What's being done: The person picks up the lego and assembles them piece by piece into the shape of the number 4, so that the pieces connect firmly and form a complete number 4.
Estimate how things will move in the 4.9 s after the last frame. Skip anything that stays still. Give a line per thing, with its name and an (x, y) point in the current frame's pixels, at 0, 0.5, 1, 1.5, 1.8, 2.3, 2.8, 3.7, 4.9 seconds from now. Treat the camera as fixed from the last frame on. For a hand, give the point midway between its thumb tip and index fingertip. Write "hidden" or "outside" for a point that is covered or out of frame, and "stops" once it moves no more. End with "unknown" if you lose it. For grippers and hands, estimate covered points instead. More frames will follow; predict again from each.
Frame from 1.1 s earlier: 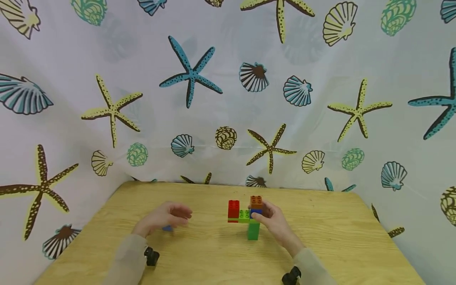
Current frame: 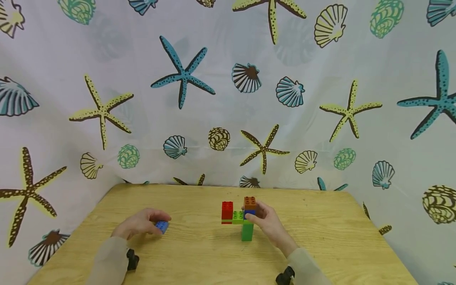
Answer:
light blue lego brick: (162, 226) (163, 227) (172, 219) (176, 210) (178, 203) (187, 199) (197, 194) (216, 198) (227, 202)
left hand: (162, 217) (161, 217) (171, 209) (175, 201) (176, 194) (183, 191) (192, 186) (209, 189) (218, 194)

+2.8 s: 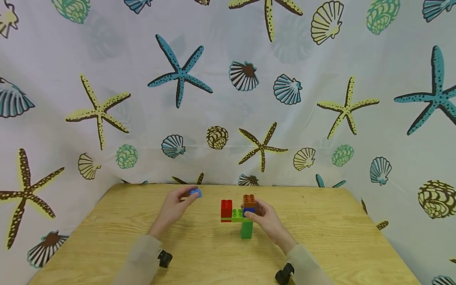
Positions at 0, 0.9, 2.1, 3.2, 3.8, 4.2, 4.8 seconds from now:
light blue lego brick: (196, 193) (215, 196) (226, 200) stops
left hand: (190, 185) (208, 188) (217, 193) (218, 190) (218, 191) (219, 193) (214, 200)

